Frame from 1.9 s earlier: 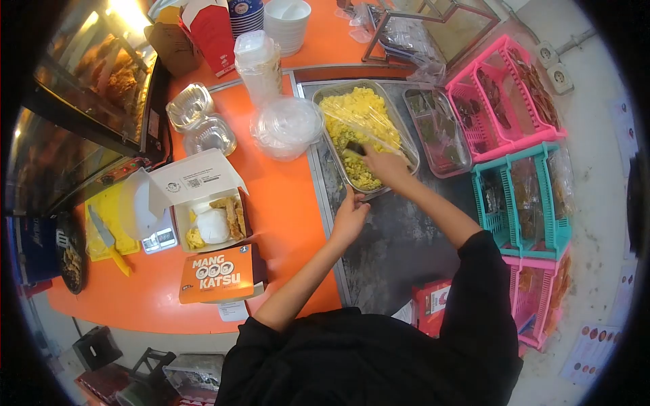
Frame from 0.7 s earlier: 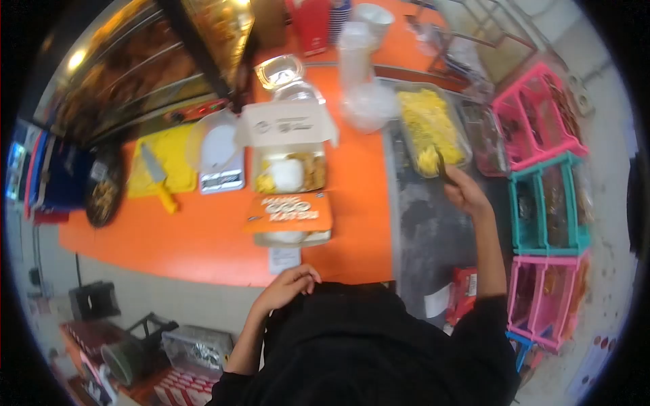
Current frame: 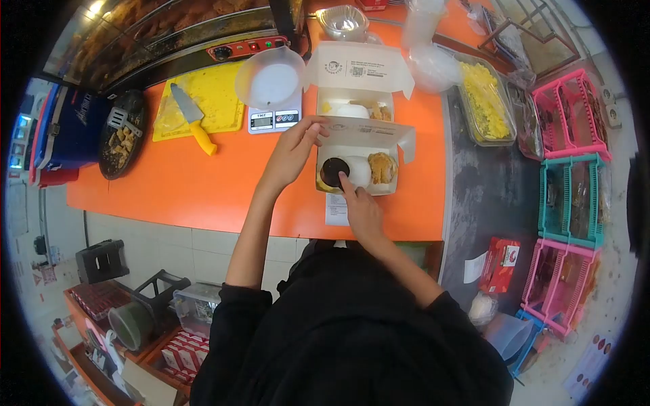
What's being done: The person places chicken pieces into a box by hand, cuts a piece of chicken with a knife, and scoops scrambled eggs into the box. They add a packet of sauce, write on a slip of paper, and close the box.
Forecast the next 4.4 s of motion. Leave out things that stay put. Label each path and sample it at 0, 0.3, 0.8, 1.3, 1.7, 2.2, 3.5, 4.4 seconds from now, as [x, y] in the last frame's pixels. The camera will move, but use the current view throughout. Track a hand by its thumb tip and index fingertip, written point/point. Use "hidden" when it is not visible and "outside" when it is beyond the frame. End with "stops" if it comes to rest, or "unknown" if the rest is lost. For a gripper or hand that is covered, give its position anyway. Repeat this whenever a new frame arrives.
black plastic scoop: [335, 173] [353, 170] [483, 126] stops
orange Mang Katsu takeaway box: [357, 167] [359, 165] [366, 162] [364, 170] [403, 152] [378, 157] [357, 158] [357, 158]
small clear packet of green garnish: hidden hidden hidden hidden [535, 127] [545, 131] [364, 103] [364, 103]
left hand: [319, 122]/[327, 122] [322, 118]/[328, 115] [330, 124]/[326, 114] [352, 181]/[356, 168] [383, 159]/[391, 147] [364, 182]/[381, 164] [440, 186]/[453, 179] [459, 201]/[471, 197]
right hand: [351, 197]/[345, 173] [385, 184]/[376, 166] [498, 130]/[502, 123] [524, 120]/[526, 113] [541, 120]/[542, 120] [547, 130]/[548, 131] [603, 207]/[603, 214] [612, 208]/[611, 213]

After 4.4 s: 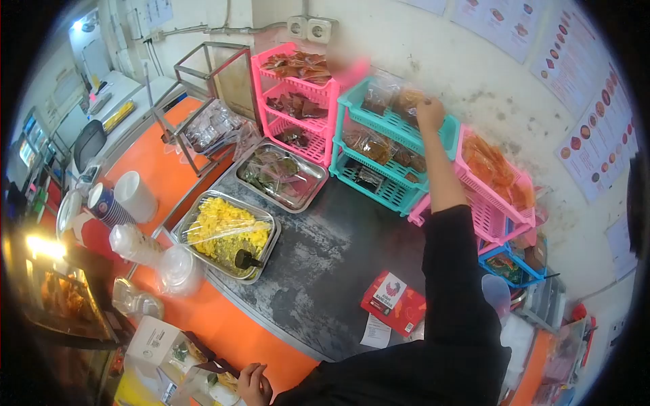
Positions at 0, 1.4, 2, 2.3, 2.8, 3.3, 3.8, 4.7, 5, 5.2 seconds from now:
bunch of brown sauce packets: [408, 103] outside outside outside outside outside outside [291, 242] hidden hidden
brown sauce packet: hidden hidden hidden hidden hidden outside outside [175, 346] stops
left hand: [261, 375]/[261, 366] outside/[203, 402] outside outside outside outside outside [254, 384]/[243, 369] outside outside
right hand: [420, 92]/[425, 95] [189, 389]/[192, 396] outside outside [190, 396]/[187, 394] outside outside [311, 233]/[307, 225] [392, 90]/[399, 80] [248, 264]/[247, 253]

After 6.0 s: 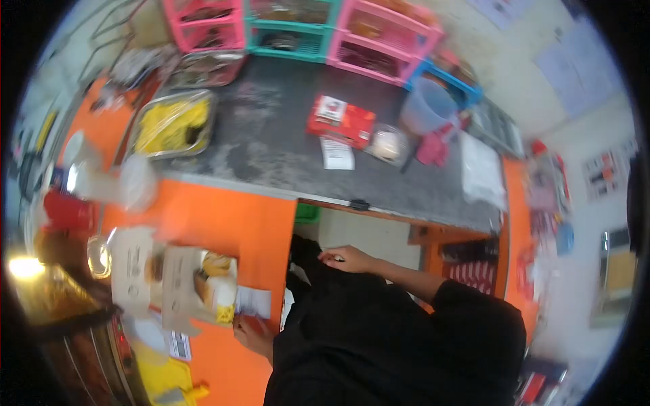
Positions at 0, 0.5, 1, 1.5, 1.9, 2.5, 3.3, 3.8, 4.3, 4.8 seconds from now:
black pen: [408, 160] [416, 152] [288, 299] [250, 308] [259, 298] [260, 298] [260, 217] [239, 215] stops
left hand: [254, 314]/[241, 311] [262, 313]/[242, 308] [261, 317]/[233, 314] [261, 322]/[232, 318] [261, 322]/[232, 319] [261, 322]/[232, 319] [252, 328]/[232, 323] [198, 330]/[184, 325] [209, 327]/[188, 324] [223, 322]/[197, 320]
right hand: [328, 260]/[324, 257] [405, 157]/[409, 166] [269, 285]/[266, 283] [236, 305]/[244, 307] [243, 296]/[251, 298] [242, 299]/[251, 302] [246, 228]/[259, 227] [206, 270]/[185, 253] [205, 255]/[192, 256] [229, 271]/[202, 268]

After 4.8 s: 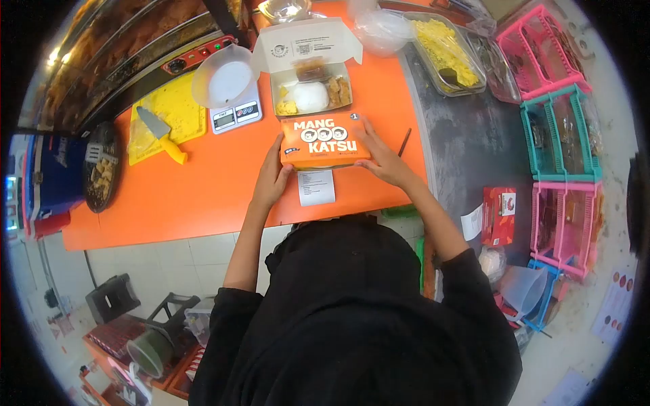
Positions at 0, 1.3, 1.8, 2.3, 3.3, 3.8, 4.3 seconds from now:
orange Mang Katsu takeaway box: [324, 141] [364, 164] hidden hidden [329, 139] stops
left hand: [295, 164]/[283, 134] [366, 178]/[364, 169] unknown
right hand: [359, 158]/[353, 127] [507, 318]/[512, 322] unknown

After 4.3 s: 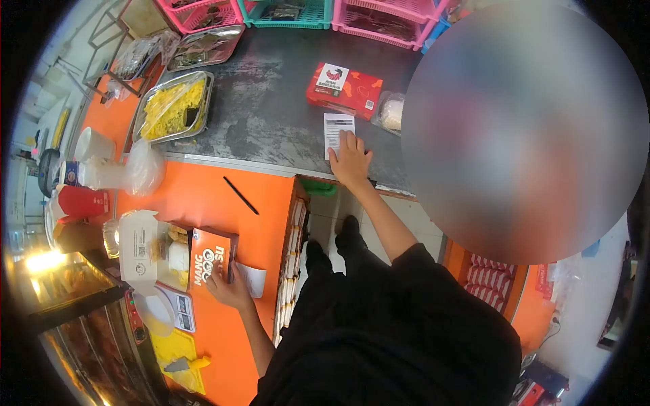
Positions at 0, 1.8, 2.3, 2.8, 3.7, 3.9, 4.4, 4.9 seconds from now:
orange Mang Katsu takeaway box: [165, 254] [165, 254] [165, 254] [165, 254] [175, 255] [165, 249] [190, 268] [195, 268]

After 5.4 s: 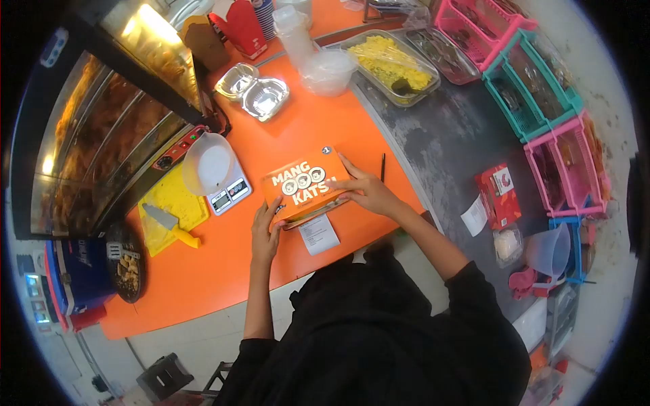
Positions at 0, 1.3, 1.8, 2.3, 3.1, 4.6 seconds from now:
white order slip: [319, 234] [319, 234] [319, 234] [319, 234] [316, 233] [291, 193]
left hand: [286, 217]/[275, 194] [308, 207]/[308, 196] [321, 205]/[315, 201] [315, 211]/[326, 194] [313, 235]/[310, 224] [297, 200]/[284, 189]
right hand: [341, 200]/[329, 178] [535, 288]/[538, 288] [396, 231]/[395, 231] [329, 208]/[336, 210] [344, 254]/[350, 251] [534, 292]/[532, 292]

